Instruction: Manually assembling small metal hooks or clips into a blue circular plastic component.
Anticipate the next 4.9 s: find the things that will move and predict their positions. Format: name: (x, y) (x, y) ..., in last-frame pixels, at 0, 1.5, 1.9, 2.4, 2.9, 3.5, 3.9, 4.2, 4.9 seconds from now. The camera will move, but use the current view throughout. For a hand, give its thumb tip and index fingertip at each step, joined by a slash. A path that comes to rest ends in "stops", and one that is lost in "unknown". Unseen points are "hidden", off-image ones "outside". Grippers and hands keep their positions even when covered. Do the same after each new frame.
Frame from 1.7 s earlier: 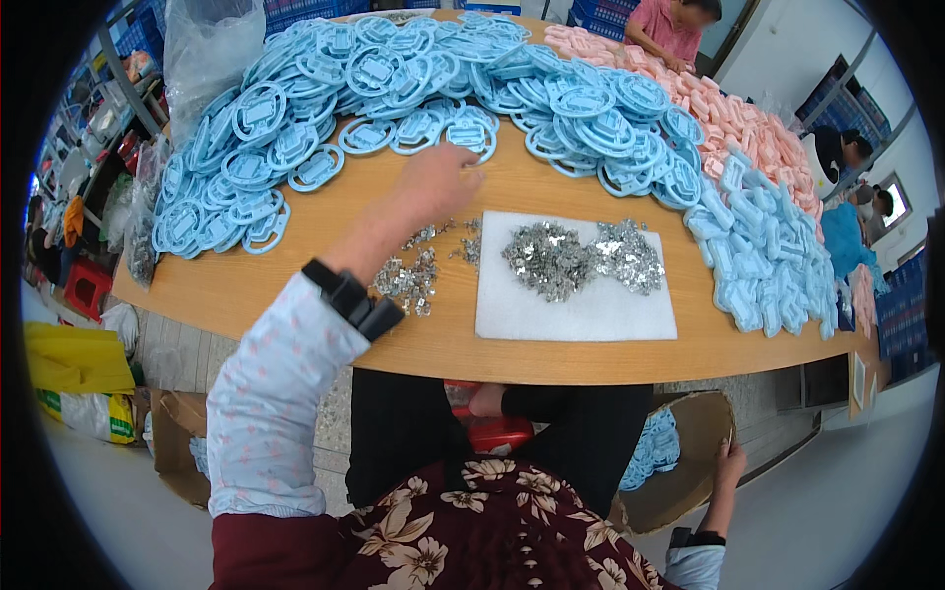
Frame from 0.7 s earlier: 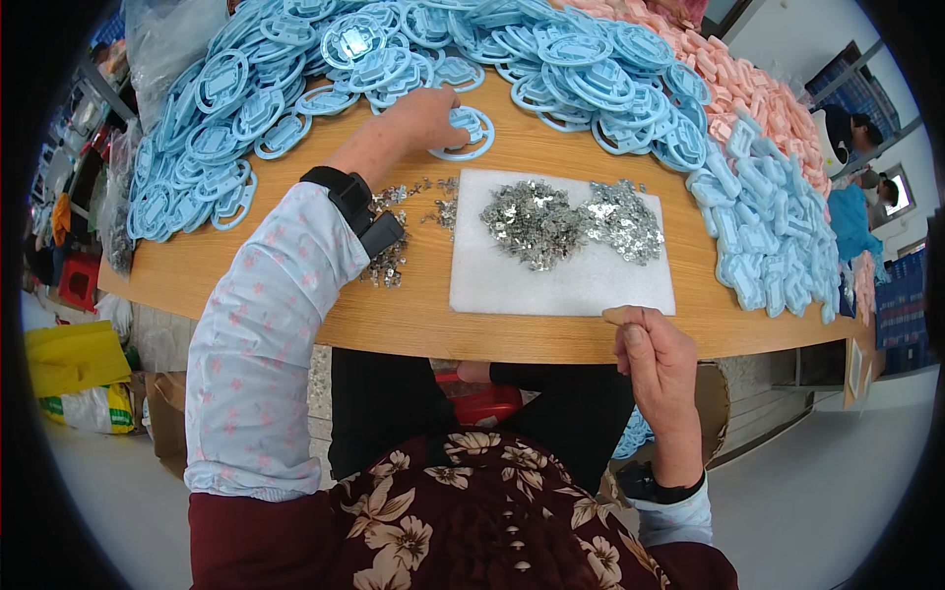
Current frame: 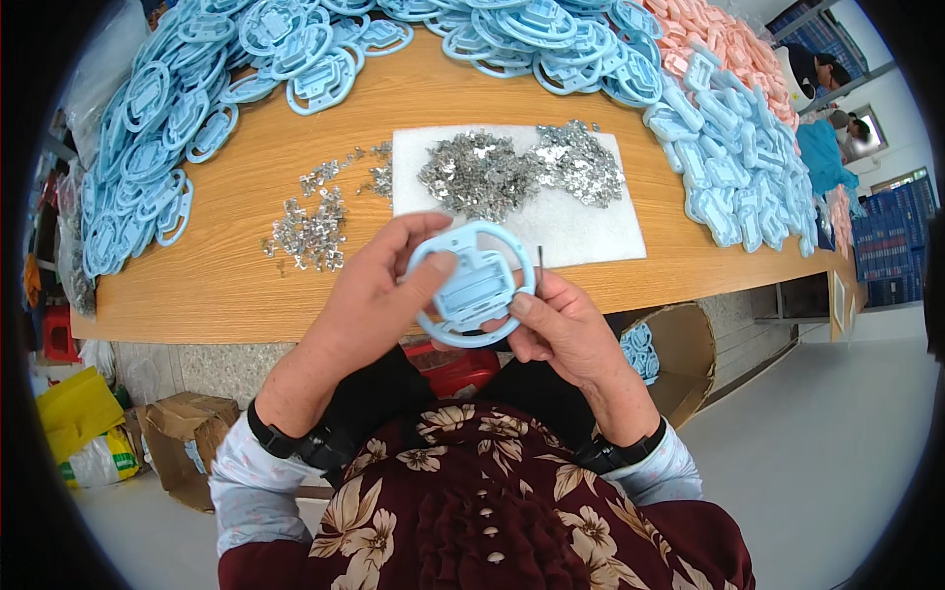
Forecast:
light blue plastic steering-wheel part: (471, 285) (460, 303) (448, 306) (436, 253) (441, 276) (441, 277) (442, 277) (442, 279) (440, 294)
small thin screwdriver: (540, 274) (538, 230) (521, 230) (529, 216) (519, 238) (493, 245) (490, 243) (494, 238) (523, 237)
small metal contact clip: hidden (492, 243) (483, 257) (494, 257) (482, 244) (472, 249) hidden hidden hidden
left hand: (451, 258)/(450, 230) (481, 260)/(478, 263) (471, 269)/(468, 269) (430, 241)/(424, 205) (445, 262)/(448, 231) (446, 261)/(448, 236) (450, 261)/(451, 236) (449, 262)/(450, 234) (432, 277)/(445, 237)
right hand: (513, 297)/(491, 293) (503, 248)/(510, 240) (500, 258)/(507, 256) (505, 260)/(497, 254) (496, 254)/(497, 232) (485, 260)/(487, 249) (480, 258)/(487, 247) (488, 264)/(492, 252) (492, 258)/(478, 262)

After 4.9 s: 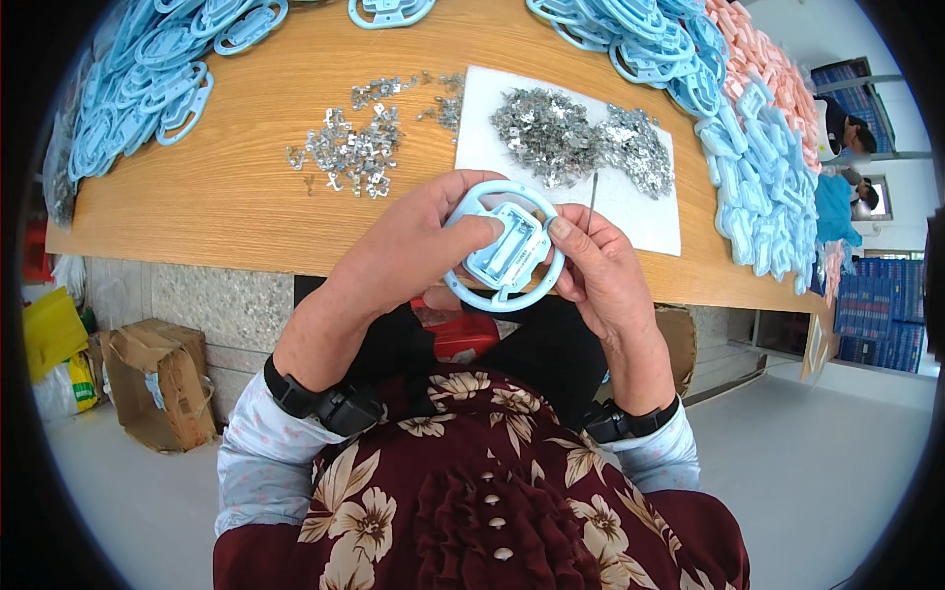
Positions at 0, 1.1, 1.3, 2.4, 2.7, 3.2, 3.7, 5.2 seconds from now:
light blue plastic steering-wheel part: (503, 246) (474, 302) (429, 281) (436, 272) (434, 277) (433, 279) (443, 281) (430, 278)
small thin screwdriver: (592, 206) (548, 209) (526, 170) (524, 129) (519, 163) (517, 181) (504, 194) (625, 201)
left hand: (495, 226)/(506, 187) (458, 277)/(486, 230) (407, 267)/(426, 208) (423, 225)/(445, 208) (421, 233)/(443, 215) (421, 232)/(445, 216) (435, 197)/(453, 212) (431, 210)/(441, 217)
right hand: (558, 220)/(537, 222) (493, 256)/(502, 244) (477, 205)/(489, 192) (526, 143)/(526, 133) (525, 179)/(520, 162) (504, 196)/(503, 178) (484, 201)/(488, 188) (620, 212)/(623, 203)

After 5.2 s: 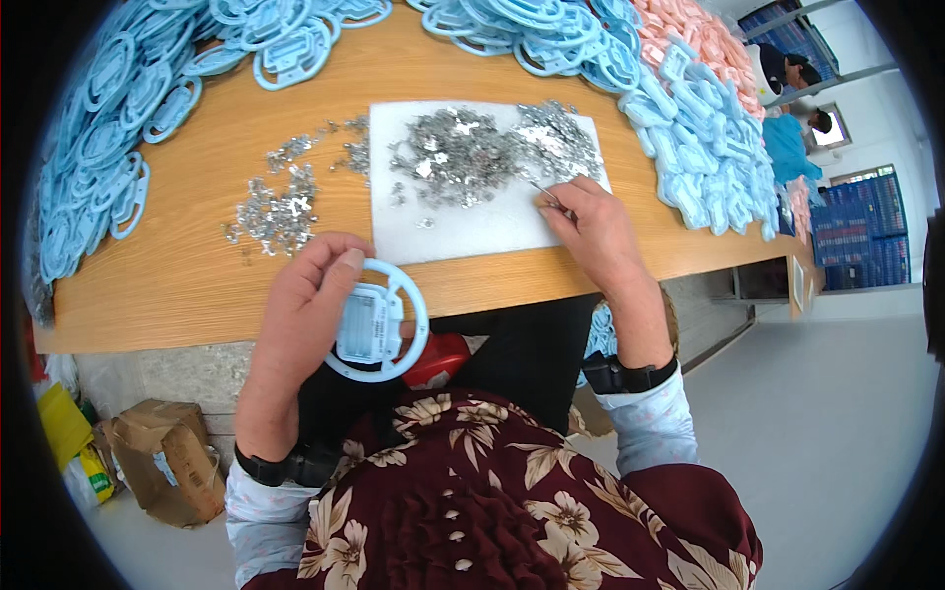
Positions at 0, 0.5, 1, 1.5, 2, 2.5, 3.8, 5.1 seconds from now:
light blue plastic steering-wheel part: (371, 320) (465, 314) (461, 297) (439, 285) (422, 281) (416, 285) stops
small thin screwdriver: (554, 199) (528, 202) (534, 200) (535, 207) (505, 223) (445, 235) hidden hidden
small metal spring clip: (540, 202) (485, 229) (484, 218) (493, 245) (462, 260) (424, 254) hidden hidden
left hand: (357, 257)/(370, 261) (466, 238)/(482, 228) (471, 223)/(472, 221) (433, 234)/(439, 211) (391, 254)/(411, 238) (387, 246)/(403, 229) (386, 238)/(401, 230) (380, 245)/(394, 234)
right hand: (551, 212)/(553, 201) (495, 237)/(500, 232) (499, 226)/(496, 224) (504, 239)/(502, 240) (475, 257)/(470, 256) (438, 261)/(442, 251) (470, 283)/(435, 250) (455, 274)/(448, 262)

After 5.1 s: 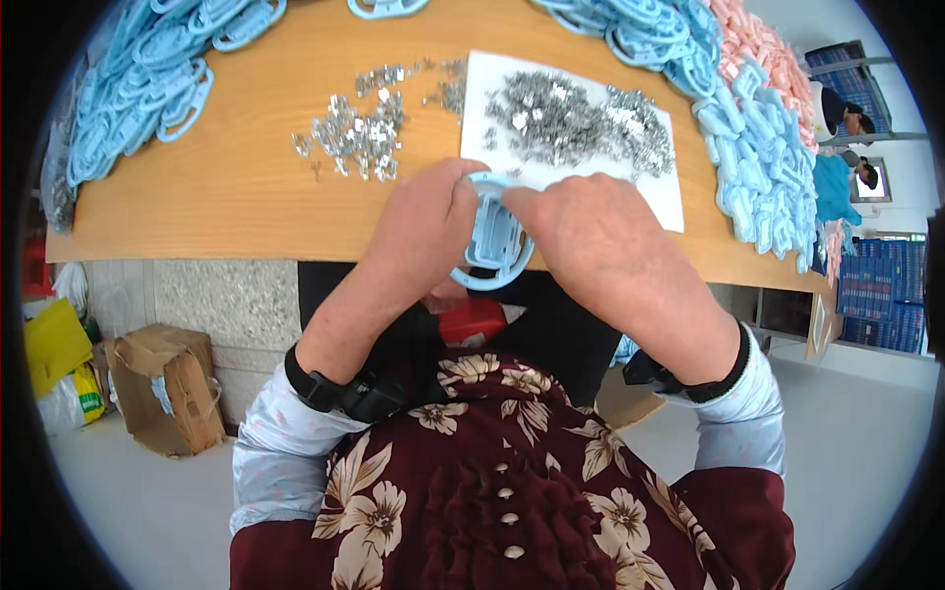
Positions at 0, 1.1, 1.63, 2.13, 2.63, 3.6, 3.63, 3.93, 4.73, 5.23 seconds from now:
light blue plastic steering-wheel part: (492, 232) (478, 216) (531, 215) (423, 246) (398, 275) (451, 231) (451, 229) (457, 224) (459, 227) (465, 223)
small thin screwdriver: hidden (536, 196) (648, 253) (519, 175) (437, 157) (583, 187) (582, 195) (555, 211) (497, 237) (559, 180)
small cross-shaped metal clip: hidden hidden hidden hidden (411, 164) (506, 185) (508, 187) (498, 201) hidden hidden
left hand: (465, 180)/(476, 174) (492, 191)/(533, 192) (484, 215)/(497, 185) (411, 209)/(423, 195) (387, 224)/(403, 220) (444, 191)/(447, 182) (442, 191)/(445, 181) (434, 182)/(434, 174) (431, 189)/(440, 178) (431, 188)/(447, 175)
right hand: (541, 221)/(533, 209) (511, 200)/(513, 175) (575, 244)/(572, 217) (463, 198)/(460, 207) (429, 170)/(435, 157) (524, 201)/(529, 198) (527, 206)/(533, 202) (509, 210)/(516, 206) (503, 232)/(495, 204) (522, 199)/(526, 168)

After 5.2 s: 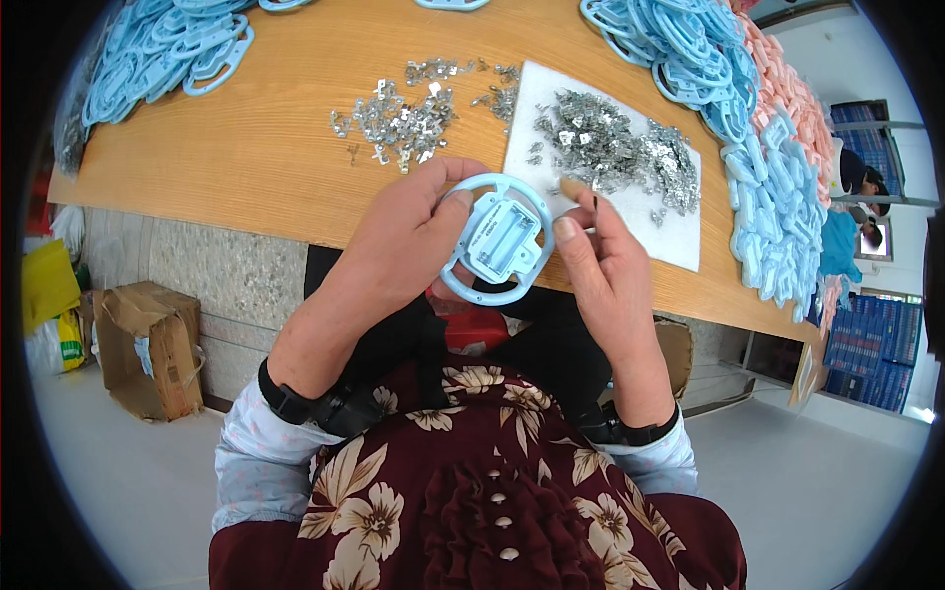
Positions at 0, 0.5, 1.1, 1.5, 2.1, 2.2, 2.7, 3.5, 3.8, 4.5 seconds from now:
light blue plastic steering-wheel part: (495, 239) (513, 273) (480, 248) (476, 247) (474, 225) (477, 225) (552, 261) hidden hidden hidden
small thin screwdriver: (595, 209) (603, 235) (592, 223) (578, 213) (606, 232) (611, 235) (633, 251) (681, 402) (678, 386) (478, 325)
left hand: (467, 198)/(482, 186) (499, 248)/(526, 203) (507, 194)/(534, 219) (496, 202)/(534, 218) (475, 186)/(511, 166) (483, 185)/(521, 166) (522, 227)/(547, 188) (320, 283)/(330, 302) (257, 321)/(267, 323) (309, 445)/(299, 421)
right hand: (558, 224)/(563, 192) (556, 239)/(527, 229) (526, 238)/(524, 198) (534, 224)/(527, 196) (533, 239)/(521, 195) (528, 246)/(517, 200) (616, 263)/(602, 228) (675, 394)/(683, 398) (678, 372)/(661, 381) (485, 336)/(484, 329)

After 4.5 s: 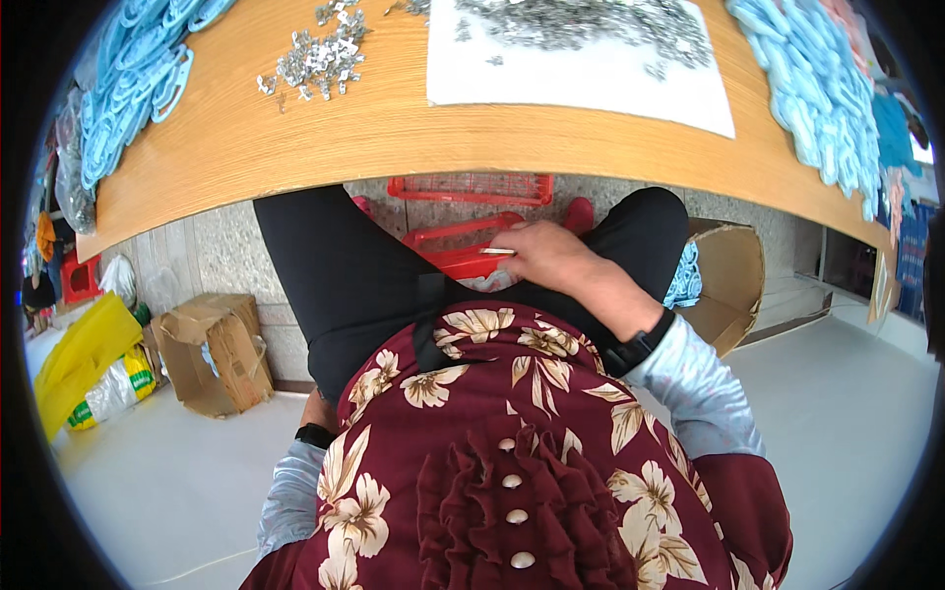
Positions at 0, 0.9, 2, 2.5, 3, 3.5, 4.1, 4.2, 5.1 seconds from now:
small thin screwdriver: (499, 251) hidden hidden hidden hidden hidden hidden hidden (519, 243)
clear plastic bottle: (493, 279) (483, 314) (444, 356) (415, 367) (467, 374) (449, 350) (482, 360) (478, 353) (457, 245)
left hand: (355, 407)/(345, 385) (431, 275)/(438, 257) (384, 360)/(382, 320) (384, 344)/(377, 321) (420, 351)/(421, 328) (371, 323)/(369, 293) (433, 344)/(432, 330) (433, 327)/(433, 310) (426, 236)/(424, 233)
right hand: (508, 262)/(507, 255) (505, 239)/(502, 231) (511, 292)/(512, 267) (519, 294)/(521, 269) (509, 303)/(511, 278) (515, 337)/(513, 322) (511, 334)/(508, 315) (508, 288)/(503, 264) (514, 247)/(508, 232)

